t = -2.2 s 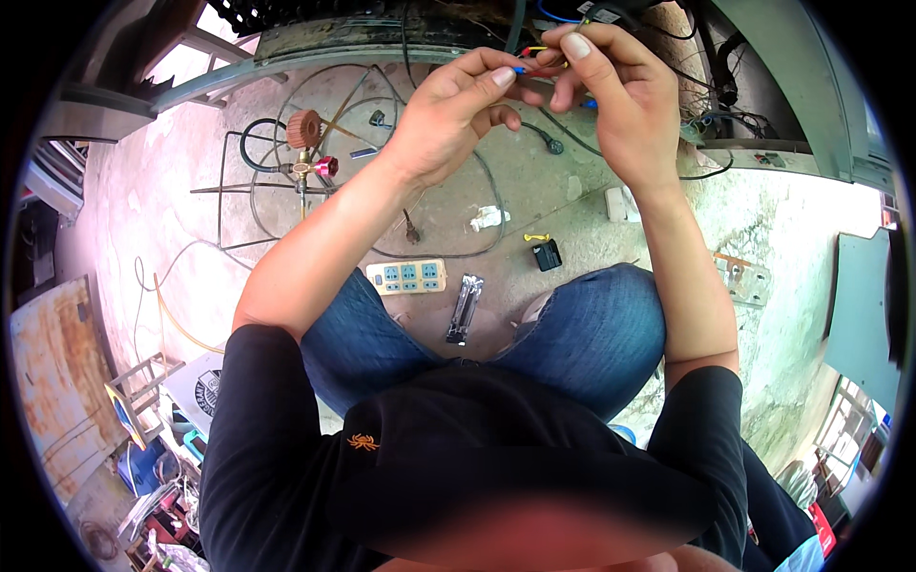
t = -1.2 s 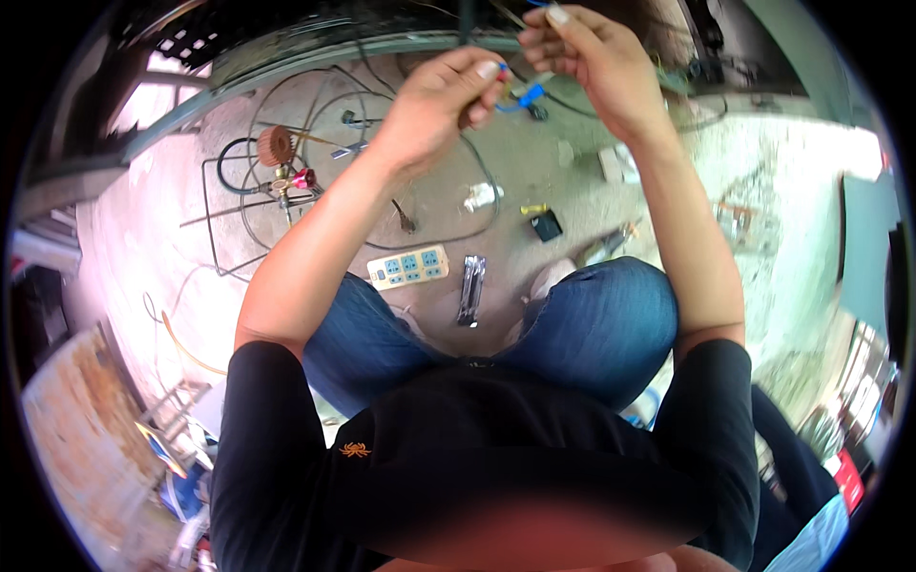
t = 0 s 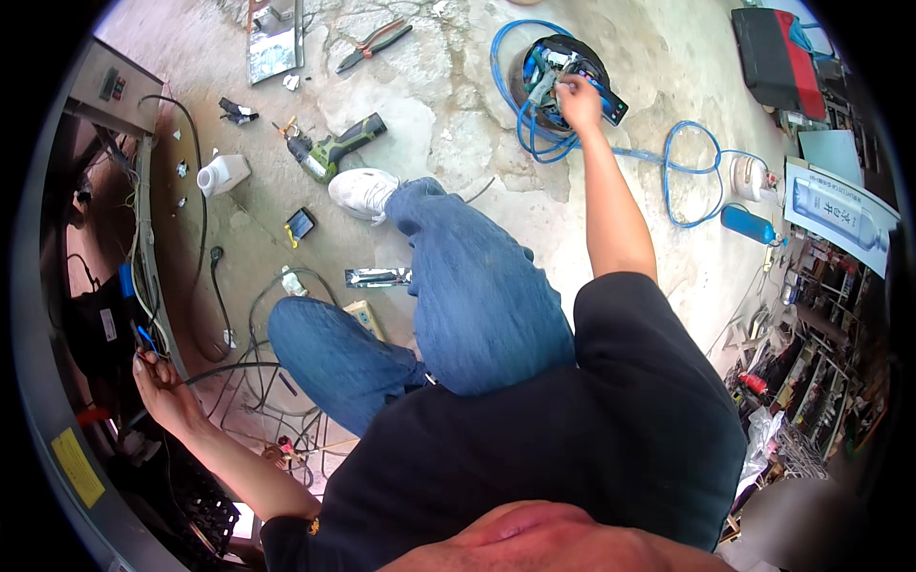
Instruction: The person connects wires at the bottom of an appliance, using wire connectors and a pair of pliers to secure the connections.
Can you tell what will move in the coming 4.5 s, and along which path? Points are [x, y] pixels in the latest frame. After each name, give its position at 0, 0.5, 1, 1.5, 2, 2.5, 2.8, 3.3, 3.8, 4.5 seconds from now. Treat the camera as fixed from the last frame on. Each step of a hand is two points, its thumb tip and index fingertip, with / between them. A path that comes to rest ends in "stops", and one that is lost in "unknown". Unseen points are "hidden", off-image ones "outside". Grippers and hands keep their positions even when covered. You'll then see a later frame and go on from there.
white cable with colored leads and blue terminals: [149, 350] [164, 347] [169, 313] [163, 284] [176, 270] [182, 272] [188, 273] [189, 261] [182, 271] [183, 269]
green-handled cable cutters: hidden [589, 33] [244, 50] [188, 278] [201, 246] [205, 251] [212, 245] [212, 216] [194, 212] [185, 229]
left hand: [136, 360]/[141, 344] [151, 361]/[156, 345] [161, 328]/[162, 308] [160, 299]/[150, 276] [175, 280]/[164, 257] [183, 280]/[166, 258] [187, 278]/[170, 254] [186, 272]/[169, 246] [183, 281]/[184, 265] [190, 267]/[211, 255]
right hand: [562, 87]/[568, 80] [586, 26]/[590, 24] [268, 57]/[277, 62] [201, 292]/[162, 268] [220, 253]/[176, 232] [222, 254]/[178, 241] [230, 251]/[191, 240] [229, 243]/[203, 220] [210, 234]/[190, 221] [196, 250]/[179, 240]

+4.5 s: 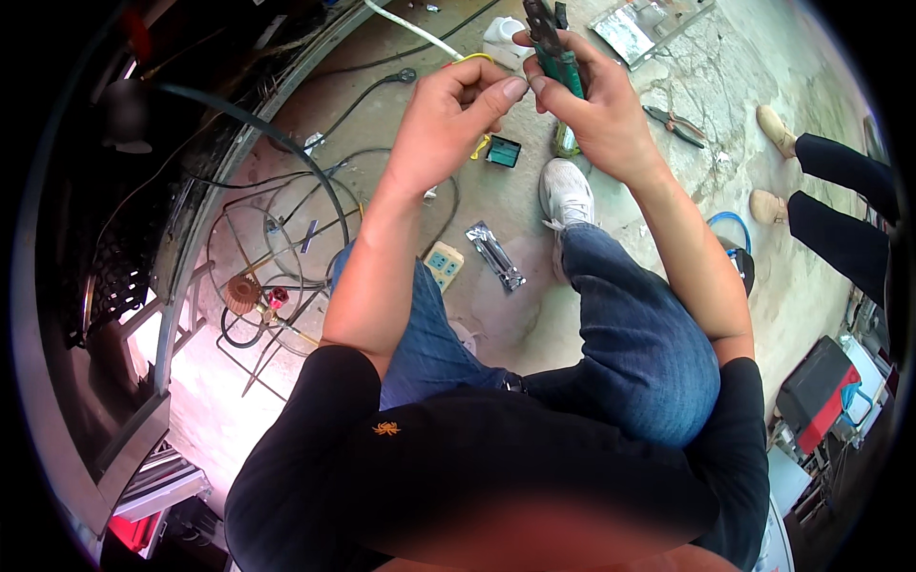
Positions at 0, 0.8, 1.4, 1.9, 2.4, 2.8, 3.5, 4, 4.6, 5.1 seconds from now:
white cable with colored leads and blue terminals: [484, 61] [509, 53] [522, 57] [528, 69] [512, 58] [500, 56] [487, 55] stops
green-handled cable cutters: [552, 54] [589, 70] [596, 72] [597, 67] [606, 98] [577, 105] [563, 108] [556, 111] [555, 110] [582, 115]
left hand: [507, 76]/[516, 95] [553, 112]/[542, 93] [559, 108]/[551, 93] [557, 109]/[550, 96] [547, 91]/[538, 76] [536, 83]/[529, 74] [520, 82]/[518, 74] [519, 85]/[516, 80] [518, 86]/[514, 84] [537, 85]/[515, 80]
right hand: [535, 78]/[521, 44] [571, 88]/[570, 45] [573, 92]/[582, 49] [572, 91]/[570, 58] [596, 115]/[604, 64] [571, 126]/[577, 71] [554, 135]/[565, 80] [540, 134]/[558, 85] [549, 132]/[568, 104] [576, 134]/[590, 93]

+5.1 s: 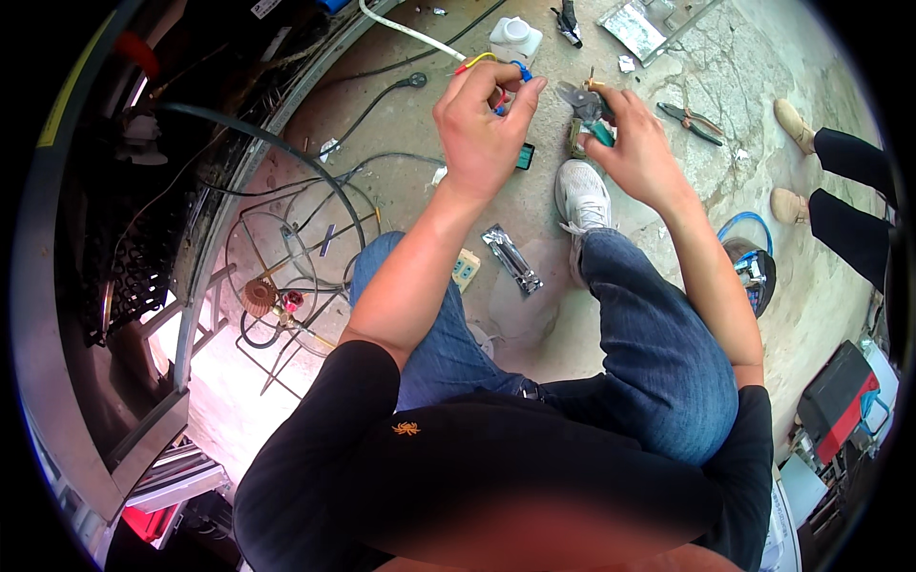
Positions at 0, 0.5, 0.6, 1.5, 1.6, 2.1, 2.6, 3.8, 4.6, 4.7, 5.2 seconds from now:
white cable with colored leads and blue terminals: [488, 60] [471, 65] [481, 64] [396, 116] [384, 118] [396, 105] [309, 56] [254, 107] [272, 73] [292, 76] outside
green-handled cable cutters: [591, 114] [662, 181] [665, 184] [574, 224] [574, 224] [574, 224] hidden hidden hidden hidden hidden
left hand: [539, 85]/[516, 81] [510, 82]/[505, 93] [519, 82]/[512, 94] [446, 146]/[427, 132] [426, 162]/[415, 145] [253, 184]/[246, 187] [259, 176]/[261, 180] [166, 225]/[165, 206] [193, 102]/[170, 94] [237, 23]/[209, 10] [278, 8]/[297, 13]
right hand: [586, 134]/[598, 90] [648, 176]/[662, 147] [641, 161]/[652, 129] [453, 122]/[413, 96] [433, 137]/[382, 109] [391, 117]/[383, 112] [297, 70]/[294, 87] [223, 106]/[216, 109] [260, 58]/[218, 64] [266, 68]/[226, 70] outside

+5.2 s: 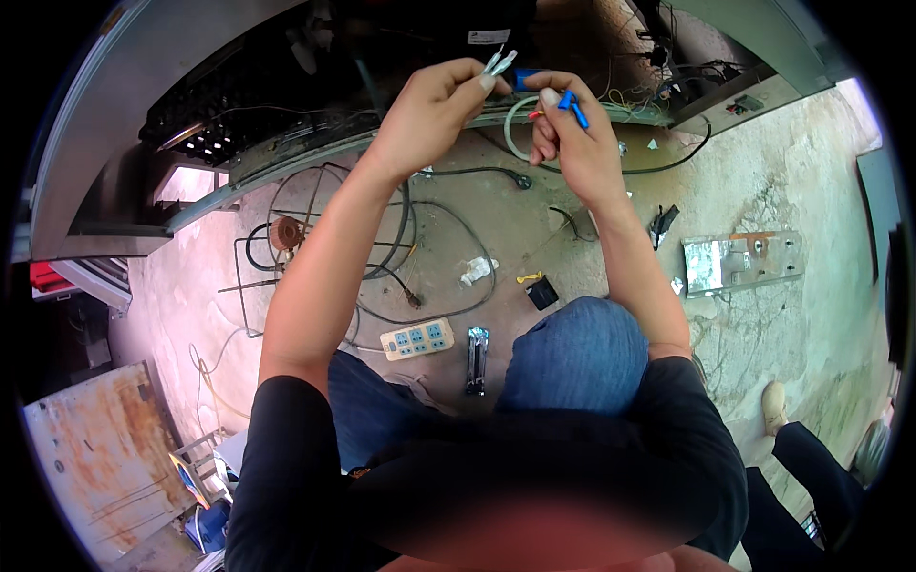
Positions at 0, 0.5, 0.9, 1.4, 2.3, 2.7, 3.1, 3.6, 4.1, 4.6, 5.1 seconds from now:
white cable with colored leads and blue terminals: [544, 109] [518, 137] [510, 147] [510, 149] [526, 146] [524, 152] [548, 150] [547, 163] [543, 170] [544, 165] [478, 164]
wire pair with clear connectors: [499, 64] [464, 147] [465, 165] [449, 156] [482, 125] [493, 123] [504, 99] [498, 114] [499, 118] hidden hidden
left hand: [493, 76]/[500, 88] [500, 114]/[498, 95] [501, 127]/[502, 108] [498, 128]/[497, 112] [487, 118]/[487, 101] [490, 129]/[496, 105] [499, 111]/[498, 105] [502, 126]/[495, 122] [504, 130]/[499, 133] [513, 97]/[510, 91] [475, 103]/[485, 99]
right hand: [541, 94]/[520, 89] [501, 114]/[492, 96] [516, 114]/[493, 100] [524, 114]/[499, 107] [537, 135]/[529, 119] [537, 144]/[532, 125] [558, 102]/[547, 99] [543, 119]/[533, 118] [535, 125]/[524, 124] [558, 104]/[547, 97] [656, 143]/[635, 140]

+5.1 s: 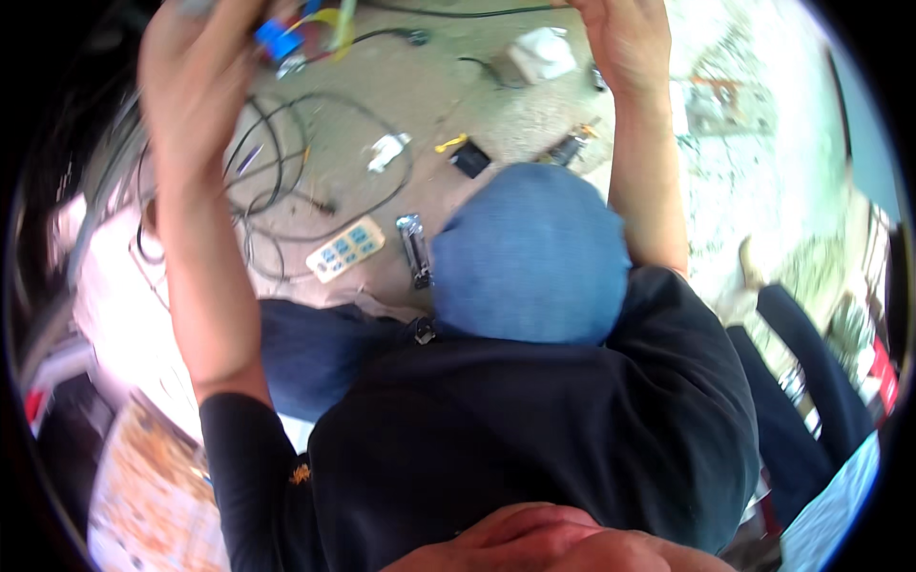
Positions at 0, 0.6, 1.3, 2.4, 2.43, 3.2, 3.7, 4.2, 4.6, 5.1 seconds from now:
white cable with colored leads and blue terminals: [312, 26] [276, 52] [301, 69] [297, 51] [296, 54] [306, 59] [300, 66] [299, 62] [300, 59] [307, 51]
pliers with black and orange handles: hidden [656, 217] [655, 200] outside [520, 12] [440, 70] [433, 72] [431, 70] [434, 69] [453, 63]
wire pair with clear connectors: hidden [178, 25] [239, 58] [246, 35] [244, 38] [265, 26] [261, 23] [261, 19] [265, 14] [272, 5]
left hand: outside outside [331, 36]/[355, 0] [316, 14]/outside [314, 13]/outside [330, 17]/outside [320, 18]/[316, 5] [326, 15]/[327, 2] [331, 15]/[330, 1] [332, 3]/outside
right hand: outside [619, 230]/[627, 231] [654, 223]/[666, 213] [526, 89]/[492, 61] [526, 103]/[487, 79] [521, 97]/[486, 137] [500, 90]/[484, 131] [491, 89]/[486, 131] [488, 90]/[487, 126] [514, 107]/[488, 123]

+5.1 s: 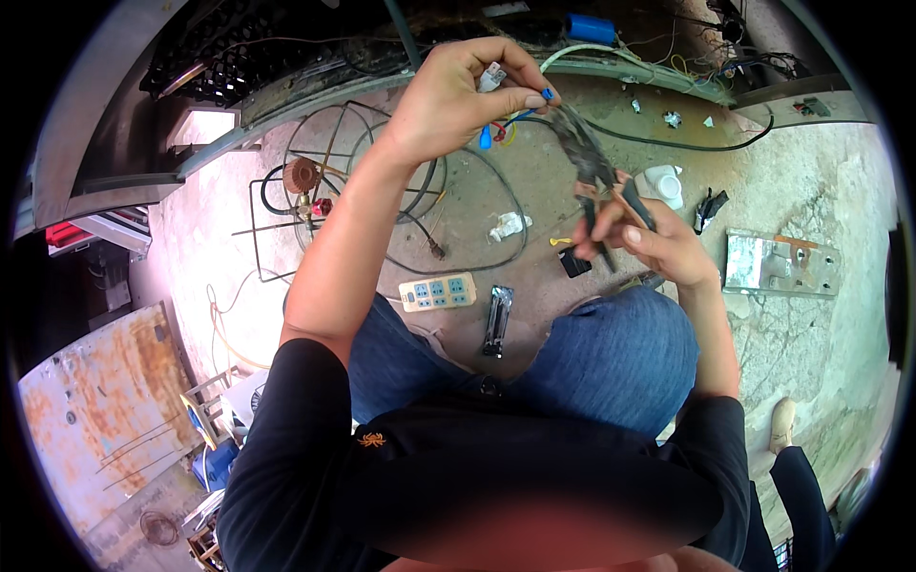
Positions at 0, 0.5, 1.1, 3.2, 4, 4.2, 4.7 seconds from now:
white cable with colored leads and blue terminals: [505, 127] [520, 133] [541, 117] [534, 143] [544, 153] [541, 148] [547, 151]
pliers with black and orange handles: [597, 180] [704, 303] hidden hidden hidden hidden hidden
wire pair with clear connectors: [492, 77] [500, 86] [486, 62] [540, 84] [548, 98] [551, 85] [553, 84]
left hand: [535, 100]/[536, 89] [549, 103]/[547, 91] [543, 74]/[532, 62] [544, 100]/[542, 83] [548, 110]/[545, 91] [549, 97]/[541, 85] [562, 99]/[551, 104]
right hand: [630, 228]/[606, 235] [698, 312]/[710, 307] [559, 86]/[554, 70] [574, 116]/[568, 99] [576, 125]/[572, 114] [577, 113]/[570, 105] [582, 110]/[570, 106]

